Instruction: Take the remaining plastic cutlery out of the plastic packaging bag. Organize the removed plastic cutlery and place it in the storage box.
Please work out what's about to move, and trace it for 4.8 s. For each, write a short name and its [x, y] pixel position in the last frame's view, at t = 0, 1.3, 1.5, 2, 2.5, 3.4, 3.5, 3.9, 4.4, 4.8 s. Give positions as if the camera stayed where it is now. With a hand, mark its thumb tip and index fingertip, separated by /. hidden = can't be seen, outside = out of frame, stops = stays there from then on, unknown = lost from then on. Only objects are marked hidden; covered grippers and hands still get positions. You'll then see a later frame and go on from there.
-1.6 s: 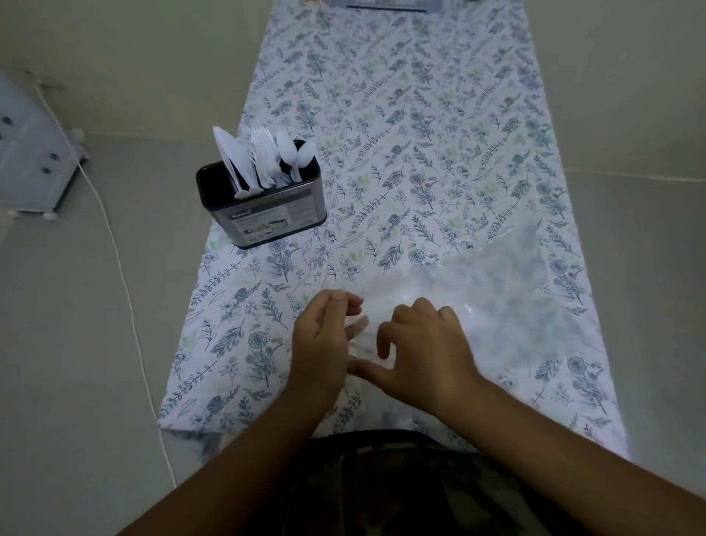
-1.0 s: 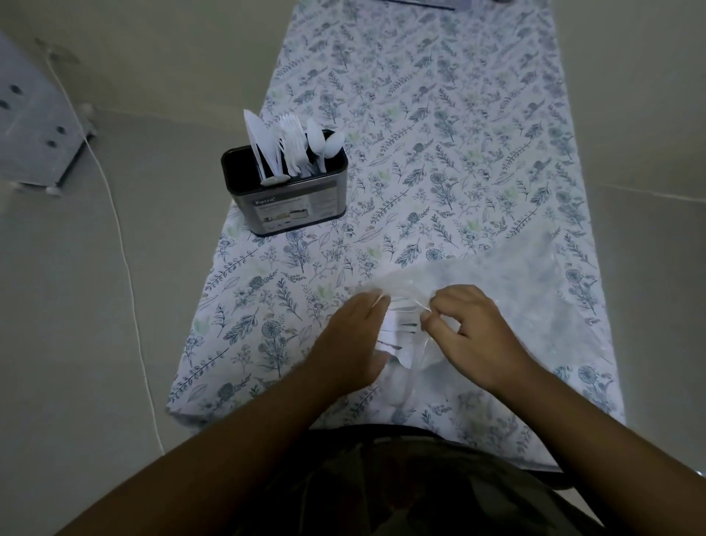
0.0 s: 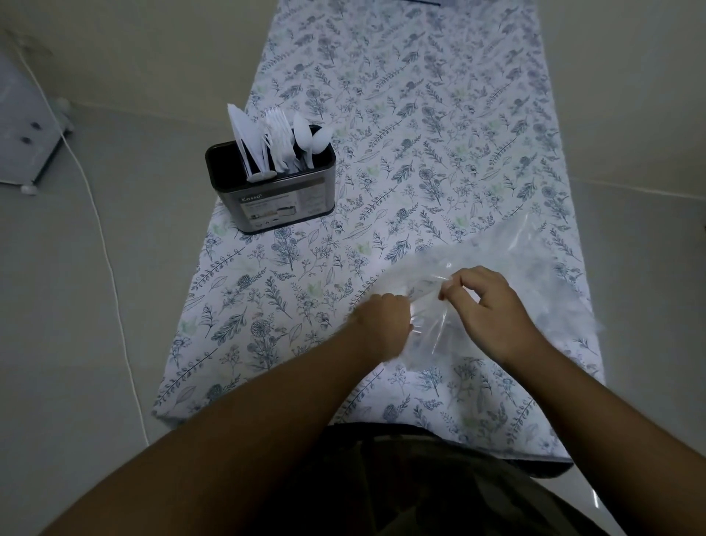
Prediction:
clear plastic bag: [491, 290] [481, 296] [483, 300] [471, 311] [462, 323] [458, 292] [451, 288] stops
bunch of mixed white plastic cutlery: [419, 312] [291, 329] [312, 301] [317, 289] [317, 289] [317, 289] [317, 289] [317, 289] [323, 285] [324, 285]
left hand: [413, 317]/[398, 304] [278, 386]/[269, 386] [312, 345]/[297, 357] [382, 313]/[378, 320] [386, 346]/[378, 357] [401, 348]/[402, 322] [354, 358]/[366, 339] [340, 383]/[341, 368] [330, 330]/[318, 332] [370, 337]/[357, 336]
right hand: [445, 284]/[438, 302] [395, 295]/[390, 280] [397, 300]/[389, 283] [391, 300]/[385, 279] [471, 336]/[471, 297] [434, 364]/[441, 305] [435, 363]/[439, 303] [435, 362]/[436, 311] [395, 361]/[384, 338] [349, 317]/[349, 323]

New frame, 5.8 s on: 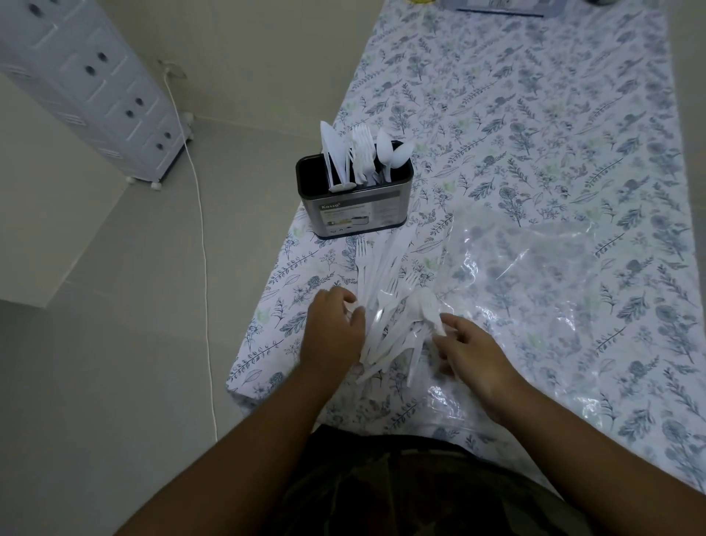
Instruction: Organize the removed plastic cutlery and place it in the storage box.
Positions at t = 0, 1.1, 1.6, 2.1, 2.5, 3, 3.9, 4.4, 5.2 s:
bunch of white plastic knives: hidden [397, 247] [439, 331] [457, 332] [439, 327] [457, 348] [444, 346] [430, 347] [444, 348]
left hand: [359, 307]/[356, 301] [396, 258]/[394, 262] [386, 296]/[386, 303] [374, 302]/[366, 308] [439, 362]/[426, 367] [379, 306]/[371, 311] [365, 313]/[363, 319] [423, 341]/[419, 352] [388, 344]/[383, 356]
right hand: [437, 337]/[433, 316] [453, 313]/[450, 294] [427, 333]/[418, 336] [438, 331]/[434, 339] [424, 327]/[415, 332] [439, 335]/[435, 339] [428, 350]/[417, 337] [421, 333]/[410, 339] [429, 334]/[418, 329]

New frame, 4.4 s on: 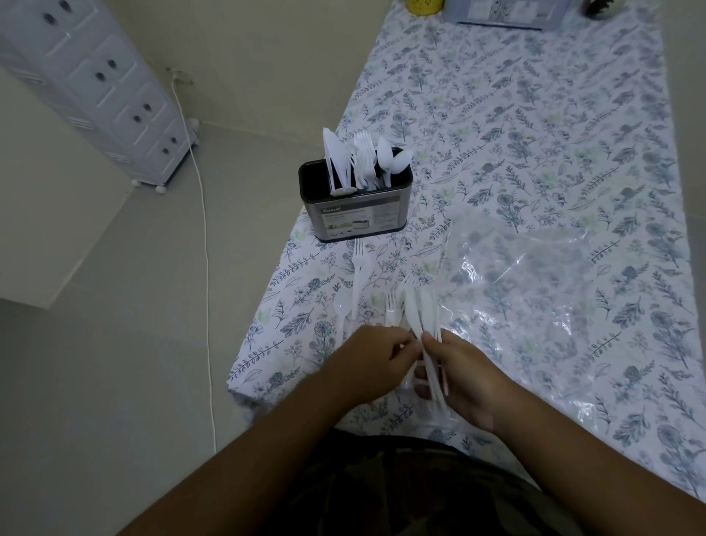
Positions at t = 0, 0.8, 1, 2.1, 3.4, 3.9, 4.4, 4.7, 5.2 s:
bunch of white plastic knives: [427, 348] [441, 350] [441, 349] [466, 356] [445, 343] [465, 334] [497, 296] [478, 324] [464, 301]
bunch of white plastic forks: [392, 313] [392, 313] [392, 313] [370, 287] [363, 296] stops
left hand: [420, 342]/[416, 353] [386, 346]/[381, 357] [437, 363]/[424, 369] [397, 327]/[381, 325] [438, 305]/[450, 321] [461, 335]/[460, 357] [483, 298]/[488, 282] [466, 327]/[469, 332] [454, 306]/[452, 292]
right hand: [418, 335]/[407, 341] [427, 335]/[415, 331] [425, 341]/[415, 334] [449, 362]/[445, 354] [448, 326]/[426, 321] [464, 335]/[440, 327] [491, 307]/[478, 308] [478, 337]/[478, 347] [463, 319]/[479, 336]

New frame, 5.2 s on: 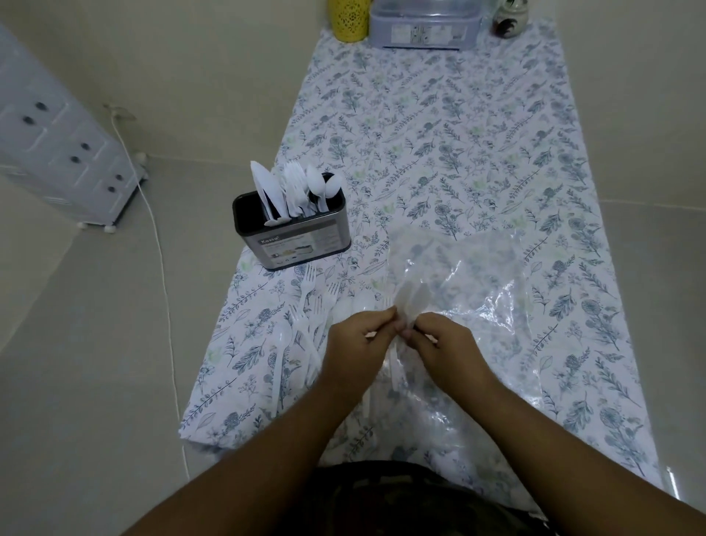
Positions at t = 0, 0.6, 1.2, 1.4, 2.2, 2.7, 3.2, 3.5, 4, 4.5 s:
bunch of white plastic knives: [406, 315] [232, 159] [245, 199] [233, 206] [239, 215] stops
bunch of white plastic forks: [311, 320] [311, 320] [311, 320] [311, 320] [311, 320] [388, 342] [387, 349] [393, 350] [380, 337] [382, 345]
left hand: [395, 321]/[393, 308] [218, 178]/[215, 161] [228, 212]/[236, 218] [223, 224]/[232, 234] [311, 339]/[308, 352] [309, 339]/[300, 344] [327, 330]/[320, 340] [300, 304]/[287, 307] [372, 338]/[366, 342] [375, 360]/[377, 362]
right hand: [407, 332]/[422, 348] [235, 181]/[229, 179] [256, 198]/[268, 214] [257, 200]/[268, 210] [340, 332]/[339, 327] [370, 343]/[361, 352] [374, 337]/[361, 345] [374, 343]/[370, 355] [377, 330]/[356, 334] [372, 345]/[360, 346]

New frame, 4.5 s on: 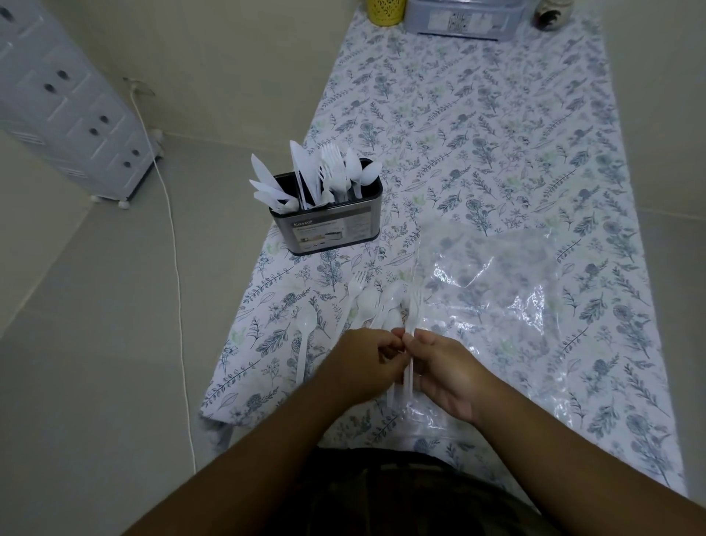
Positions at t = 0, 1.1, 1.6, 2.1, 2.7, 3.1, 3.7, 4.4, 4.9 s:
bunch of white plastic forks: [410, 337] [408, 346] [417, 349] [411, 343] [438, 346] [455, 351] [461, 356] [439, 365] [430, 360]
left hand: [406, 352]/[408, 354] [394, 347]/[403, 331] [353, 330]/[351, 328] [380, 335]/[388, 320] [428, 347]/[428, 355] [443, 351]/[445, 345] [426, 345]/[417, 339] [432, 376]/[432, 348] [359, 355]/[355, 351]
right hand: [403, 337]/[390, 337] [404, 332]/[387, 337] [410, 347]/[398, 349] [409, 337]/[397, 343] [431, 347]/[448, 366] [446, 347]/[466, 367] [454, 357]/[447, 358] [429, 370]/[438, 380] [418, 364]/[415, 366]

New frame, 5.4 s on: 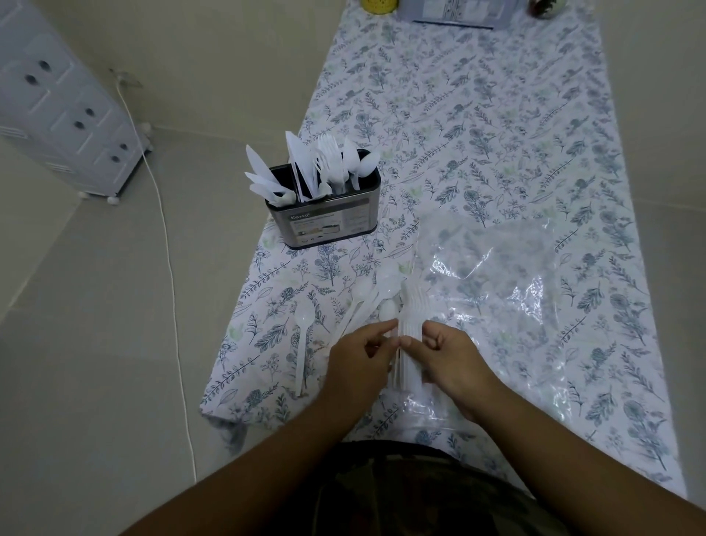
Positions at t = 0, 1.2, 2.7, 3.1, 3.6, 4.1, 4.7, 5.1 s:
bunch of white plastic forks: [410, 335] [386, 306] [340, 165] [339, 171] stops
bunch of white plastic spoons: [373, 301] [373, 301] [373, 301] [373, 301] [406, 318] [438, 345] [426, 344] [439, 350]
left hand: [396, 336]/[395, 316] [378, 295]/[382, 278] [323, 174]/[323, 154] [309, 337]/[293, 346] [375, 315]/[372, 315] [349, 310]/[345, 309] [421, 335]/[427, 335] [386, 346]/[388, 337]
right hand: [401, 337]/[436, 350] [390, 299]/[378, 293] [372, 178]/[368, 170] [376, 318]/[368, 316] [407, 316]/[404, 330] [437, 331]/[428, 323] [425, 322]/[410, 316] [431, 339]/[423, 325]

